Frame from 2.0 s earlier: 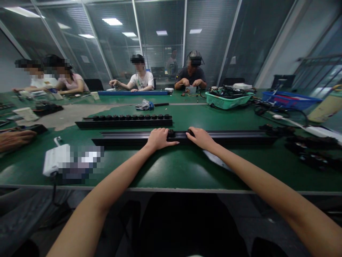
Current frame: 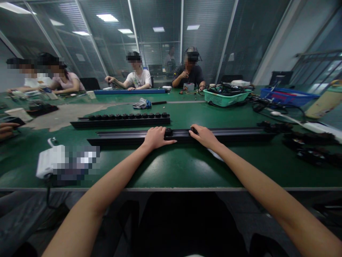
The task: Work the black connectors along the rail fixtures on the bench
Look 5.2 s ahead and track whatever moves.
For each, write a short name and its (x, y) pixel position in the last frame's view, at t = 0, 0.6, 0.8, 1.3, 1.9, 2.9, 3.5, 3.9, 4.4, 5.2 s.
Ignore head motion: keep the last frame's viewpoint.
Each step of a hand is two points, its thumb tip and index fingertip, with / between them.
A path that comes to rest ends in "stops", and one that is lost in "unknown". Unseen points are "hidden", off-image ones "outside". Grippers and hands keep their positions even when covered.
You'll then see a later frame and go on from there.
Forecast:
black connector: (194, 131) (197, 131) (197, 131) (202, 130) (203, 130) (207, 129) (209, 129) stops
right hand: (190, 132)/(190, 131) (192, 132)/(192, 130) (192, 132)/(192, 130) (197, 131)/(198, 130) (197, 130)/(200, 130) (201, 131)/(205, 129) (203, 131)/(206, 131) stops

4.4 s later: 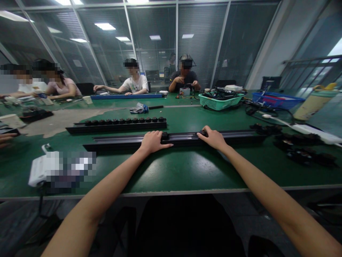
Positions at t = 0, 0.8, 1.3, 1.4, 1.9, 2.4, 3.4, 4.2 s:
black connector: (204, 133) (204, 133) (207, 133) (208, 133) (209, 133) (212, 133) (219, 132) (220, 132)
right hand: (198, 134)/(202, 133) (199, 134)/(203, 133) (202, 134)/(206, 133) (202, 133)/(206, 133) (204, 133)/(207, 133) (206, 133)/(210, 133) (213, 133)/(217, 132) (214, 132)/(219, 132)

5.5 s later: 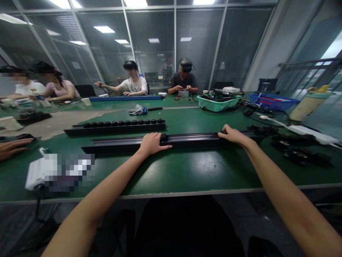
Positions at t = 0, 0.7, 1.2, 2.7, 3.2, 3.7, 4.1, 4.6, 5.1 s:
black connector: (224, 132) (225, 133) (226, 133) (235, 132) (236, 132) (237, 133) (238, 132) (239, 132) (241, 132)
right hand: (217, 134)/(222, 133) (218, 133)/(222, 134) (220, 133)/(224, 134) (228, 133)/(231, 133) (228, 133)/(232, 134) (229, 133)/(235, 133) (231, 133)/(237, 133) (232, 133)/(238, 133) (234, 132)/(240, 133)

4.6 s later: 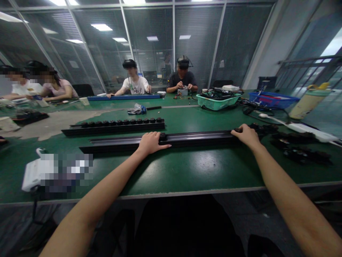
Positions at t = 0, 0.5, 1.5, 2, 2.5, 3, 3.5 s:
black connector: (239, 131) (241, 131) (247, 130) (248, 131) (249, 130) (250, 130) (253, 129)
right hand: (231, 131)/(237, 131) (234, 131)/(240, 132) (240, 130)/(248, 130) (241, 131)/(249, 130) unknown

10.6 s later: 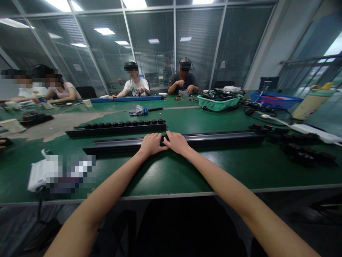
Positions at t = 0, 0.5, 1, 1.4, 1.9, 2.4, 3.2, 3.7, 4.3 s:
black connector: (167, 137) (167, 137) (169, 137) (171, 137) (173, 135) (173, 136) (174, 136) (175, 136) (177, 136)
right hand: (165, 138)/(166, 137) (165, 138)/(167, 137) (167, 138)/(168, 137) (168, 138)/(170, 137) (169, 140)/(170, 137) (169, 139)/(171, 136) (170, 138)/(171, 136) (171, 138)/(172, 137) (171, 138)/(174, 136)

